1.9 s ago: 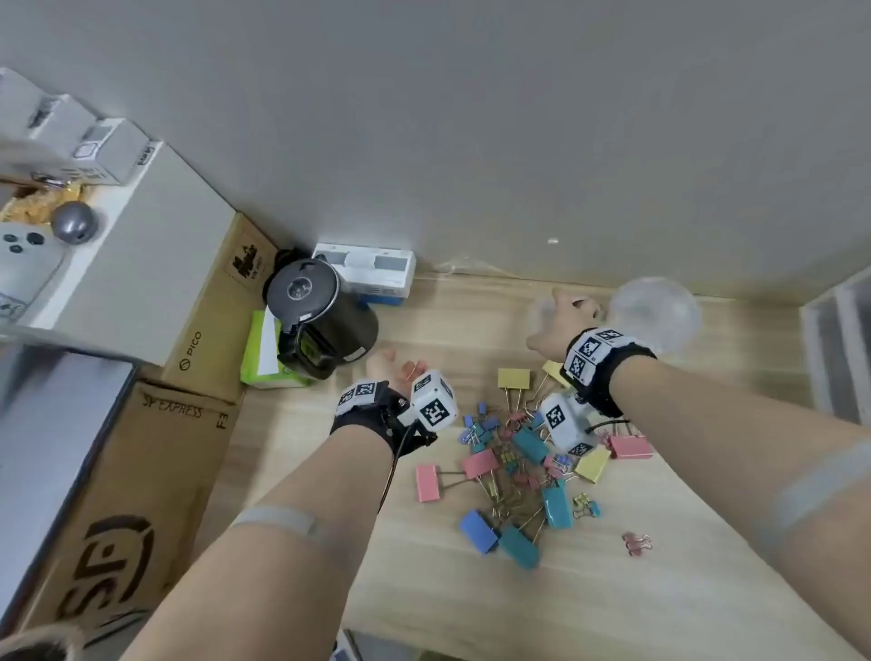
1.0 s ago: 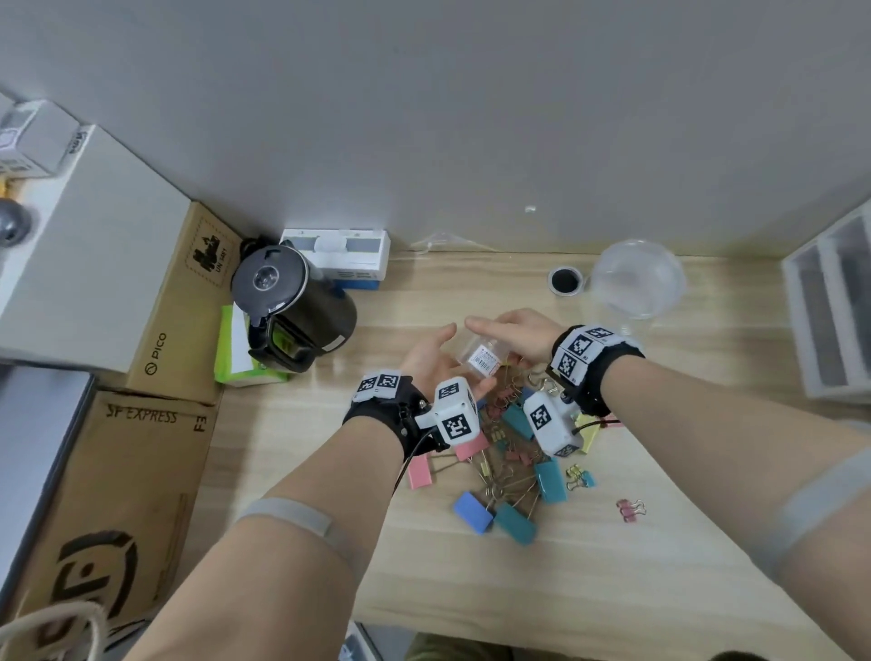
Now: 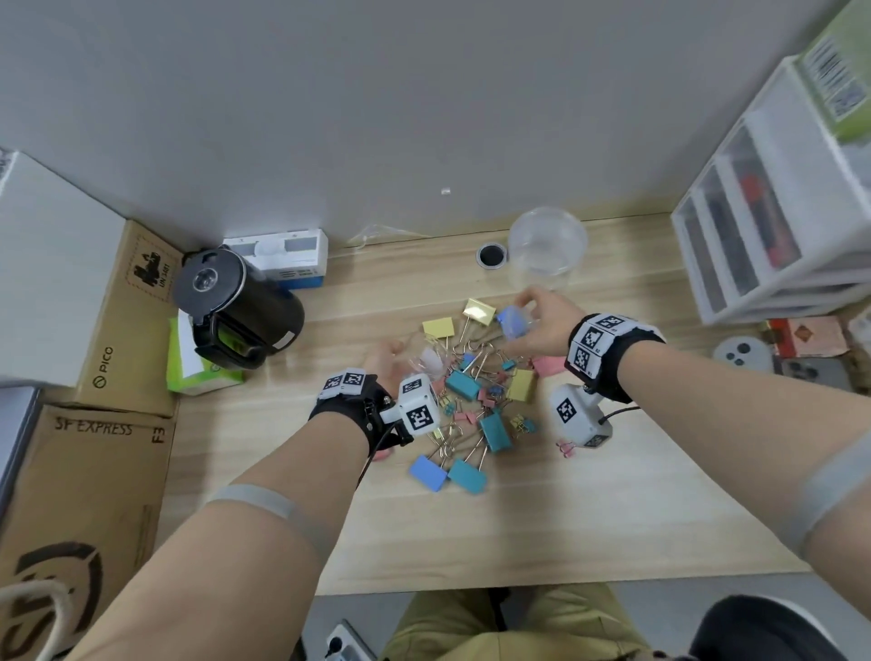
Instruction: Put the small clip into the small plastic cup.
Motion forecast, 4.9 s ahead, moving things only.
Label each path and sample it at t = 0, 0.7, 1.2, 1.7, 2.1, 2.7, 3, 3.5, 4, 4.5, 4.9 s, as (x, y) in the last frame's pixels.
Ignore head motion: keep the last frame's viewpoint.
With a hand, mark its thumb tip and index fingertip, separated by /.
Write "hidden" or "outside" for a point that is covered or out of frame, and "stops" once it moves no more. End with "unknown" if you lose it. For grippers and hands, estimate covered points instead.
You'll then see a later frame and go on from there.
small clear plastic cup: (426, 363) (454, 381) (457, 370) (426, 379) (417, 376) (418, 388) (427, 395) (436, 399) (440, 405) (453, 403) (441, 401)
small round clear lid: (508, 352) (585, 371) (595, 377) stops
small yellow and teal binder clips: (524, 425) (524, 425) (524, 425) (524, 425) (524, 425) (522, 425) (526, 427) (527, 424) (530, 422) (457, 383) (448, 384)
left hand: (410, 347)/(428, 362) (440, 365)/(464, 372) (442, 351)/(470, 365) (412, 362)/(444, 382) (399, 366)/(429, 386) (402, 380)/(433, 397) (417, 383)/(442, 401) (424, 386)/(450, 402) (429, 389)/(454, 406) (448, 379)/(468, 395) (439, 383)/(458, 396)
right hand: (499, 355)/(515, 310) (588, 380)/(604, 360) (559, 454)/(583, 442) (538, 445)/(541, 415) (523, 439)/(529, 411) (521, 439)/(504, 420) (523, 437)/(516, 431) (526, 438)/(517, 431) (530, 437)/(523, 429) (467, 386)/(475, 369) (457, 395)/(456, 384)

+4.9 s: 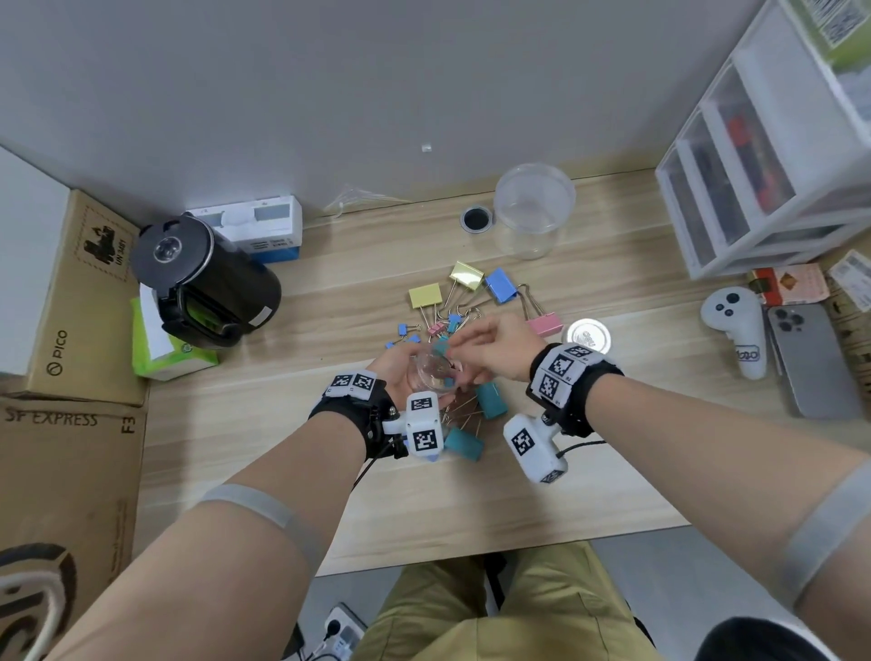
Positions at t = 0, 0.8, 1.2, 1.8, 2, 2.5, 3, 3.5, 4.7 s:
small clear plastic cup: (434, 368) (399, 363) (401, 357) stops
small yellow and teal binder clips: (441, 348) (409, 367) (411, 358) (409, 363) (410, 361) (411, 358) (410, 359) (413, 360) hidden
left hand: (430, 349)/(451, 361) (390, 351)/(423, 359) (391, 343)/(426, 352) (388, 348)/(423, 356) (390, 346)/(425, 353) (388, 342)/(423, 351) (387, 346)/(422, 349) (390, 344)/(426, 354) (390, 343)/(421, 349)
right hand: (452, 359)/(450, 348) (510, 324)/(521, 321) (508, 315)/(497, 308) (487, 337)/(492, 336) (505, 316)/(514, 325) (489, 333)/(507, 315) (493, 328)/(505, 313) (509, 330)/(497, 320) (497, 367)/(485, 365)

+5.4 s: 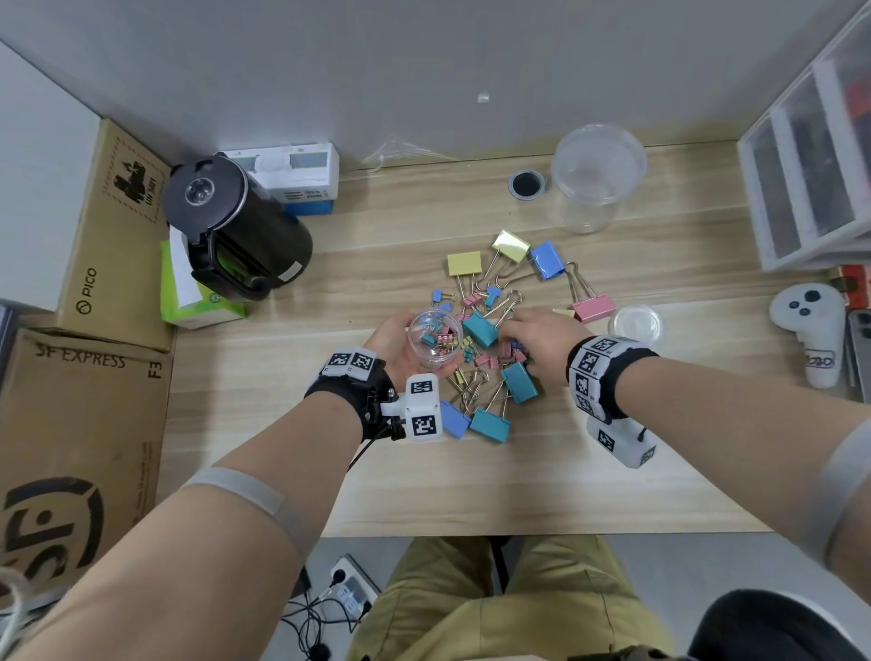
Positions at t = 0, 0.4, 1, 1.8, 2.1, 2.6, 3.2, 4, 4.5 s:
small clear plastic cup: (435, 338) (436, 339) (441, 337) (444, 336) (439, 341) (429, 342) (412, 346) (404, 349) (416, 343)
small teal binder clip: hidden hidden (571, 409) (571, 409) (556, 412) (550, 388) hidden hidden hidden
left hand: (426, 322)/(454, 326) (426, 324)/(457, 331) (428, 323)/(458, 329) (435, 316)/(461, 331) (427, 321)/(454, 335) (420, 323)/(447, 333) (403, 325)/(427, 338) (392, 331)/(418, 343) (410, 327)/(432, 339)
right hand: (533, 362)/(505, 343) (527, 356)/(506, 350) (519, 354)/(514, 342) (524, 318)/(517, 313) (559, 418)/(553, 390) (565, 383)/(548, 385) (561, 370)/(543, 363) (492, 360)/(491, 348) (448, 329)/(439, 313)

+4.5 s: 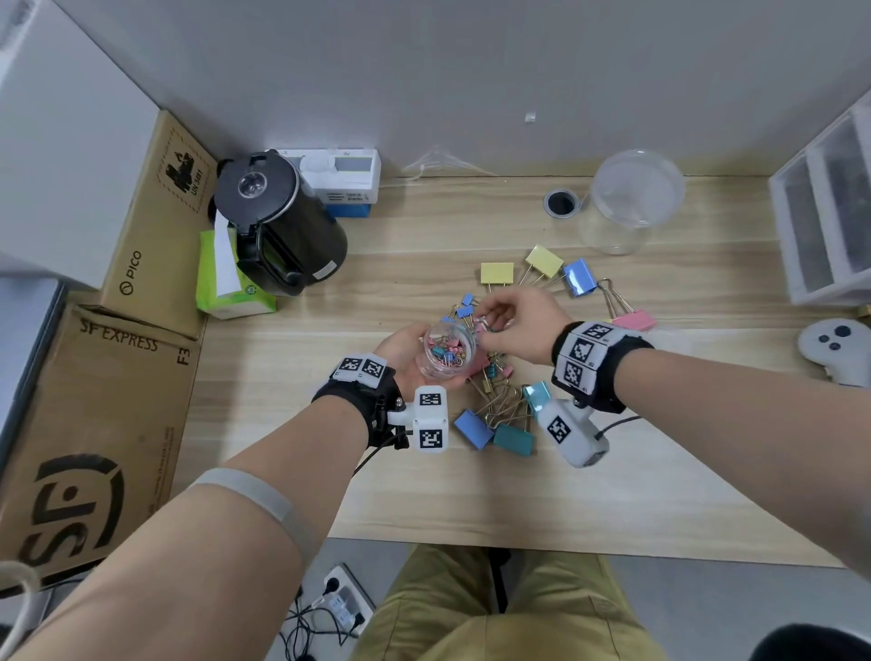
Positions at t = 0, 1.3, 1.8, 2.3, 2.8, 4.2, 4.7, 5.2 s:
small clear plastic cup: (448, 349) (425, 356) (436, 353) (431, 359) (421, 365) (437, 349) (411, 358) (398, 353)
left hand: (443, 333)/(463, 347) (414, 339)/(440, 351) (432, 336)/(458, 346) (421, 346)/(446, 355) (411, 348)/(437, 358) (432, 328)/(455, 338) (403, 345)/(425, 353) (391, 338)/(415, 346)
right hand: (483, 337)/(475, 320) (513, 365)/(505, 356) (460, 344)/(454, 331) (493, 335)/(486, 336) (506, 377)/(494, 381) (448, 338)/(446, 337) (507, 350)/(492, 350) (497, 339)/(480, 334)

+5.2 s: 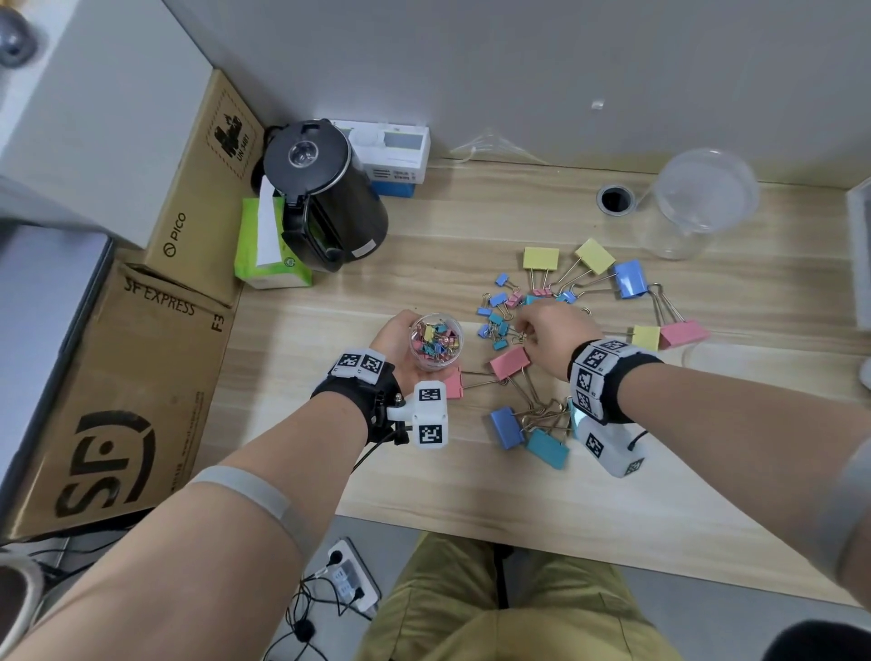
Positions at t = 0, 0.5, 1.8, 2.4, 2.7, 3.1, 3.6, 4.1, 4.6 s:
small clear plastic cup: (435, 341) (438, 327) (427, 325) (430, 326) (429, 327) (430, 329) (439, 331) (468, 326) (469, 320)
bunch of small blue and teal binder clips: (495, 328) (495, 328) (476, 336) (475, 337) (475, 341) (483, 343) (512, 328) (486, 304) (472, 326)
left hand: (429, 325)/(454, 335) (430, 310)/(455, 324) (419, 310)/(443, 317) (423, 312)/(445, 323) (420, 313)/(445, 324) (421, 316)/(445, 326) (430, 318)/(453, 329) (466, 306)/(485, 317) (463, 297)/(488, 317)
right hand: (538, 336)/(520, 330) (520, 359)/(516, 368) (482, 344)/(478, 323) (485, 341)/(475, 317) (486, 339)/(475, 326) (500, 342)/(483, 336) (513, 335)/(506, 329) (475, 314)/(468, 308) (532, 279)/(522, 266)

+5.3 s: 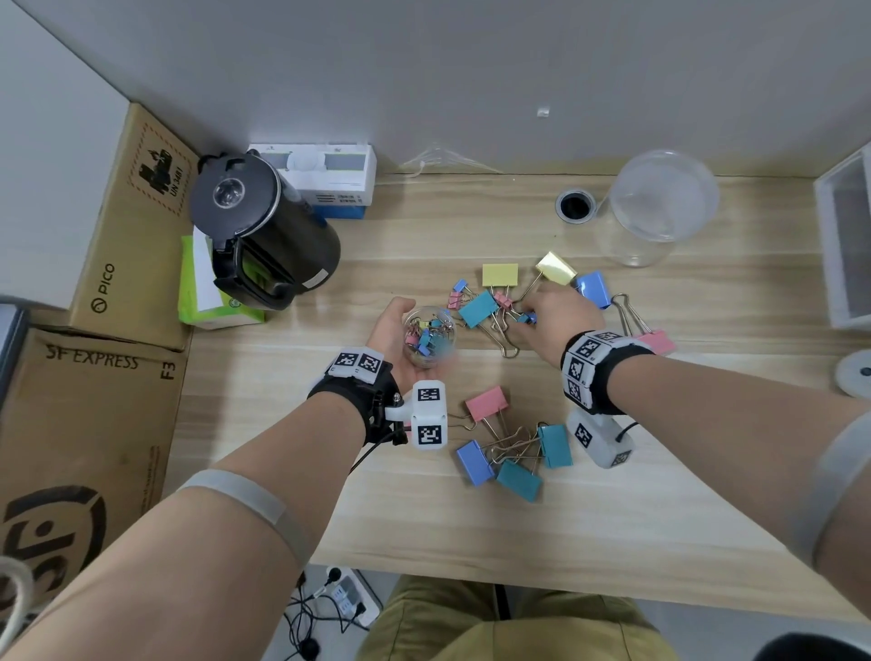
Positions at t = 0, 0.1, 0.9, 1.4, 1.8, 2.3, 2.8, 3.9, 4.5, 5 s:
small clear plastic cup: (430, 337) (430, 336) (431, 335) (431, 340) (434, 350) (430, 357) (439, 360) (417, 334) (393, 335) (381, 340)
small blue binder clip: (527, 318) (528, 318) (537, 342) (530, 353) (519, 354) (523, 362) (449, 354) hidden hidden hidden
left hand: (420, 306)/(451, 336) (421, 305)/(452, 335) (423, 307)/(454, 335) (421, 314)/(451, 342) (423, 320)/(453, 346) (420, 327)/(449, 354) (435, 334)/(456, 349) (411, 310)/(437, 328) (390, 314)/(411, 327) (377, 320)/(399, 332)
right hand: (514, 319)/(528, 315) (516, 320)/(523, 312) (540, 342)/(538, 343) (542, 352)/(529, 355) (530, 343)/(523, 341) (535, 361)/(523, 362) (451, 359)/(452, 348) (489, 310)/(490, 304) (438, 302)/(447, 267) (430, 325)/(441, 296)

